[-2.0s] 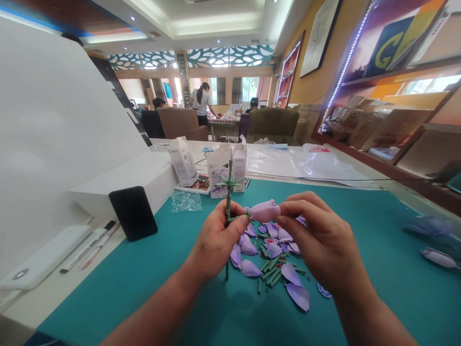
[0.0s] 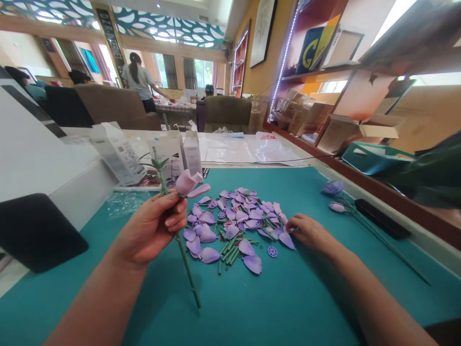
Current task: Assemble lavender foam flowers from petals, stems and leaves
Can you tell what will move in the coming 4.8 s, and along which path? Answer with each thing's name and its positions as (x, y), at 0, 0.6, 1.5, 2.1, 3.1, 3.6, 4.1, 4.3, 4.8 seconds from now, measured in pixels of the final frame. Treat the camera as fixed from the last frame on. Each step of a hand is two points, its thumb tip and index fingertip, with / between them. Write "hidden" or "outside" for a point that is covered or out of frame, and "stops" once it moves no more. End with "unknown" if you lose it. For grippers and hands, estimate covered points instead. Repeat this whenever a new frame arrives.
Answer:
green flower stem with lavender bud: (171, 211) (167, 218) (193, 216) (198, 218) (206, 223) stops
lavender foam petal: (285, 220) (286, 206) (229, 200) (218, 208) (221, 217) stops
left hand: (186, 197)/(178, 205) (191, 209)/(183, 210) (197, 220)/(194, 225) (197, 221)/(199, 223) (204, 227)/(204, 229) stops
right hand: (293, 229)/(287, 232) (284, 206)/(281, 208) (229, 204)/(226, 196) (218, 207)/(220, 206) (217, 213)/(224, 210) stops

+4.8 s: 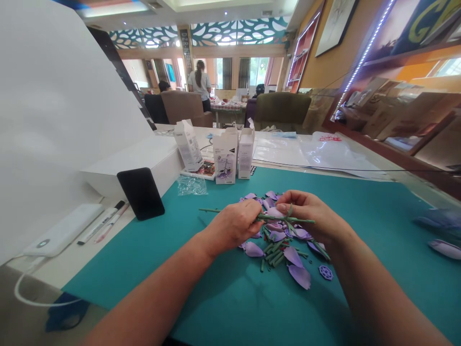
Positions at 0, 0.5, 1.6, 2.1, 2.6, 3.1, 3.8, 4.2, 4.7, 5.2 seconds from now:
green flower stem with lavender bud: (258, 216) (258, 215) (258, 218) (256, 214) (253, 210) (252, 199) (275, 201) stops
lavender foam petal: (275, 213) (275, 212) (277, 214) (272, 211) (270, 202) (283, 186) (297, 189) (300, 190) (300, 190) (296, 192)
left hand: (258, 220)/(257, 222) (258, 219)/(258, 221) (261, 222)/(259, 223) (258, 220)/(256, 220) (256, 215)/(253, 216) (275, 203)/(262, 202) (291, 204)/(270, 201) (289, 201)/(273, 203) (287, 200)/(273, 204) (284, 199)/(272, 203)
right hand: (274, 208)/(280, 208) (276, 207)/(281, 210) (276, 212)/(281, 211) (274, 209)/(281, 212) (278, 203)/(276, 199) (284, 234)/(287, 168) (300, 209)/(301, 184) (302, 207)/(305, 189) (304, 205)/(305, 189) (300, 201)/(301, 187)

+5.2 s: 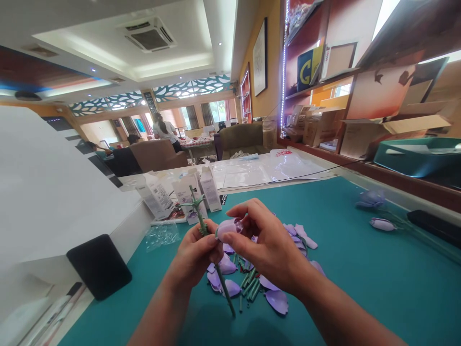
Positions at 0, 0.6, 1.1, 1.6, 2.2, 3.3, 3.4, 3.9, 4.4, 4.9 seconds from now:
green flower stem with lavender bud: (208, 240) (204, 242) (205, 243) (207, 244) (200, 245) (184, 243) (180, 242) (182, 249) (194, 264) (197, 263)
lavender foam petal: (227, 227) (218, 222) (219, 223) (223, 226) (215, 211) (202, 211) (197, 209) (207, 222) (227, 243) (231, 241)
left hand: (218, 237)/(215, 241) (211, 231)/(209, 234) (212, 231)/(210, 237) (217, 235)/(215, 241) (205, 222)/(204, 224) (188, 222)/(189, 223) (181, 221)/(184, 220) (185, 237)/(194, 232) (195, 256)/(206, 251) (197, 250)/(208, 252)
right hand: (225, 236)/(228, 222) (230, 230)/(228, 229) (223, 239)/(224, 215) (224, 232)/(222, 216) (226, 243)/(228, 250) (247, 239)/(246, 243) (265, 231)/(265, 234) (262, 235)/(263, 232) (210, 264)/(212, 239) (213, 260)/(216, 237)

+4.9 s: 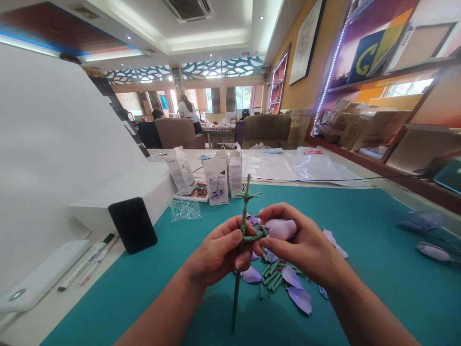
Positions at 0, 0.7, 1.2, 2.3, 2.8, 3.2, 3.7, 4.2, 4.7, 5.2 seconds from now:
green flower stem with lavender bud: (241, 242) (244, 238) (248, 236) (238, 222) (244, 221) (242, 223) (239, 224) (238, 226) (241, 225) (241, 224)
lavender foam petal: (281, 229) (279, 220) (286, 224) (269, 216) (277, 226) (274, 231) (259, 218) hidden hidden hidden
green leaf: hidden hidden hidden hidden hidden (333, 239) (281, 223) (261, 226) stops
left hand: (245, 230)/(252, 234) (247, 231)/(254, 229) (254, 235)/(259, 226) (247, 218)/(246, 221) (252, 217)/(255, 211) (249, 224)/(252, 214) (244, 226)/(246, 216) (244, 227)/(246, 216) (250, 229)/(249, 216) (250, 228)/(250, 215)
right hand: (260, 244)/(260, 221) (265, 254)/(259, 237) (261, 237)/(262, 248) (281, 232)/(278, 229) (332, 247)/(334, 251) (334, 237)/(338, 245) (272, 225)/(271, 228) (262, 229)/(260, 233) stops

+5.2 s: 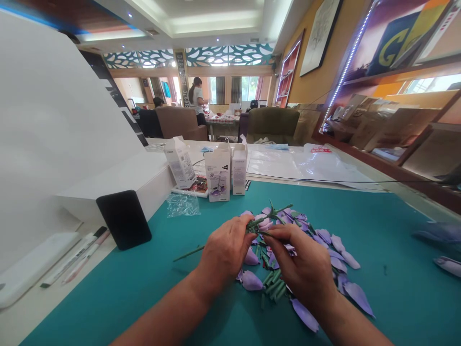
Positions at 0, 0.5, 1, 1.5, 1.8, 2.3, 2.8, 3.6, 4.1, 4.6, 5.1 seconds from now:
green flower stem with lavender bud: (245, 229) (246, 227) (235, 219) (233, 213) (236, 216) (237, 221) (234, 231) (236, 225) (234, 236) (241, 236) (242, 232)
lavender foam petal: hidden hidden (260, 214) (258, 222) (260, 226) (264, 232) (268, 237) (274, 245) (220, 204) (226, 212) (228, 237)
green leaf: (268, 232) (269, 231) (248, 215) (241, 208) (244, 212) (246, 216) (252, 223) (252, 214) (249, 201) (257, 205) (255, 206)
green leaf: hidden hidden hidden hidden hidden hidden hidden (312, 224) (290, 229) (279, 232) (273, 242)
left hand: (255, 235)/(255, 218) (254, 235)/(256, 219) (246, 220)/(244, 214) (242, 213)/(236, 209) (245, 218)/(237, 213) (247, 222)/(241, 217) (250, 231)/(246, 223) (242, 228)/(249, 219) (249, 225)/(250, 242) (252, 231)/(254, 242) (252, 235)/(251, 227)
right hand: (271, 238)/(266, 240) (271, 238)/(266, 240) (295, 216)/(288, 216) (335, 244)/(329, 246) (334, 257)/(327, 259) (331, 259)/(324, 258) (324, 244)/(321, 249) (313, 220)/(306, 216) (284, 231)/(280, 228) (280, 234)/(272, 236) (276, 244)/(272, 250)

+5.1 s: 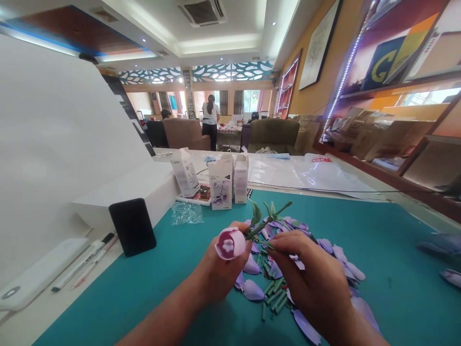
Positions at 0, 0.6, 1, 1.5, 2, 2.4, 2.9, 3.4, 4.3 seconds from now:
green flower stem with lavender bud: (243, 238) (243, 240) (244, 243) (238, 234) (239, 231) (256, 247) (245, 239) (244, 236) (249, 249)
lavender foam petal: (230, 243) (227, 257) (229, 262) (223, 225) (224, 225) (242, 249) (236, 242) (234, 234) (243, 224)
green leaf: (256, 214) (255, 217) (255, 219) (247, 212) (248, 213) (266, 230) (252, 219) (250, 216) (261, 242)
green leaf: (272, 247) (269, 251) (271, 251) (268, 231) (271, 234) (282, 256) (272, 243) (271, 244) (267, 263)
left hand: (253, 241)/(252, 234) (257, 246)/(251, 238) (257, 246)/(252, 244) (250, 234)/(245, 234) (247, 230)/(243, 234) (259, 251)/(255, 260) (248, 240)/(246, 247) (248, 237)/(245, 245) (256, 252)/(252, 257)
right hand: (275, 249)/(271, 255) (270, 252)/(267, 257) (272, 254)/(267, 256) (279, 243)/(269, 235) (277, 228)/(267, 233) (269, 230)/(268, 240) (269, 229)/(267, 253) (267, 233)/(267, 252) (288, 245)/(286, 243)

